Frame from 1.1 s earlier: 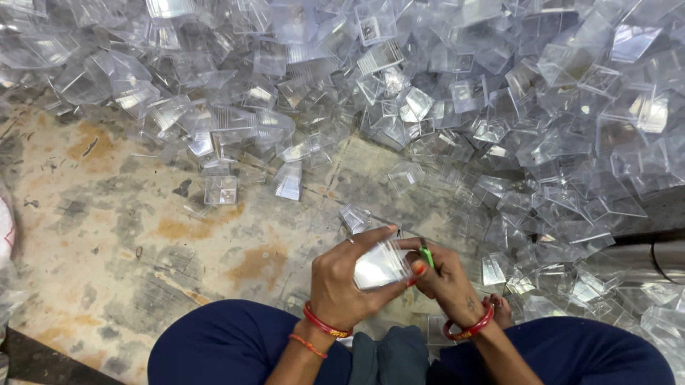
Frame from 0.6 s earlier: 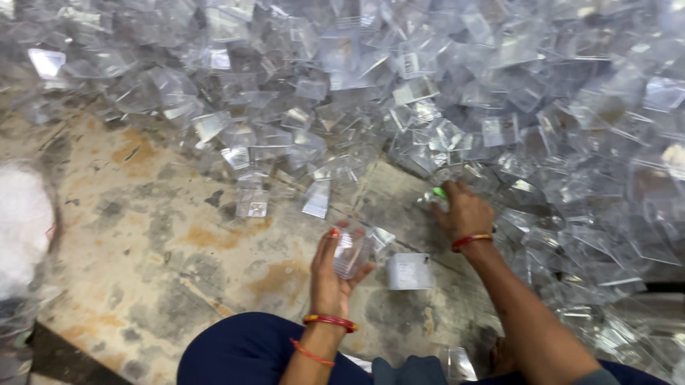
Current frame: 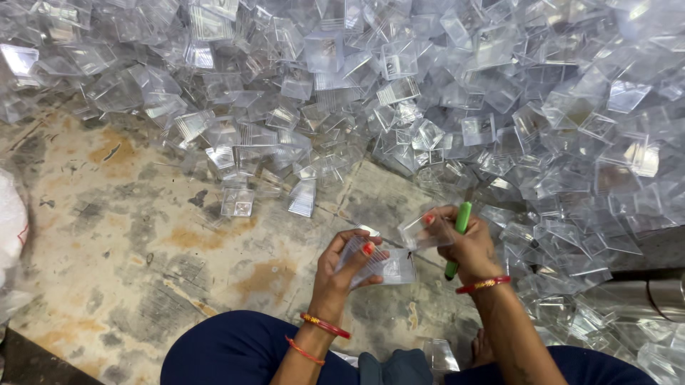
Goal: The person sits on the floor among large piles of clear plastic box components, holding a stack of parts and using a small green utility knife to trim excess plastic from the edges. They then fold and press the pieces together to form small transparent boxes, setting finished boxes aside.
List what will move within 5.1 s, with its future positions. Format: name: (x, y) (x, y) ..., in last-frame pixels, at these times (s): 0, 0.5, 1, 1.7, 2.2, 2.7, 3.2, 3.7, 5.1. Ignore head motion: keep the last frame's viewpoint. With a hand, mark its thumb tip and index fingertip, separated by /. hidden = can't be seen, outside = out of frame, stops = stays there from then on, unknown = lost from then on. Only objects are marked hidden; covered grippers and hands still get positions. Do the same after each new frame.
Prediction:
stack of clear plastic boxes: (360, 260) (360, 258) (360, 257) (364, 263) (364, 265) (363, 267) (360, 267) (357, 270) (367, 285)
green utility knife: (459, 233) (437, 214) (458, 200) (505, 278) (491, 276) (487, 276) (481, 273) (478, 277) (484, 217)
small clear plastic box: hidden hidden hidden (482, 249) (468, 245) (463, 246) (452, 247) (451, 250) hidden
left hand: (367, 249)/(366, 235) (363, 246)/(363, 227) (343, 238)/(362, 228) (344, 249)/(361, 227) (344, 251)/(360, 228) (344, 247)/(359, 230) (348, 242)/(355, 233) (344, 243)/(355, 237) (357, 248)/(375, 236)
right hand: (431, 218)/(429, 218) (418, 216)/(419, 207) (438, 207)/(451, 205) (495, 251)/(486, 254) (476, 246)/(466, 248) (472, 248)/(475, 258) (463, 249)/(454, 251) (471, 251)/(458, 257) (466, 220)/(468, 220)

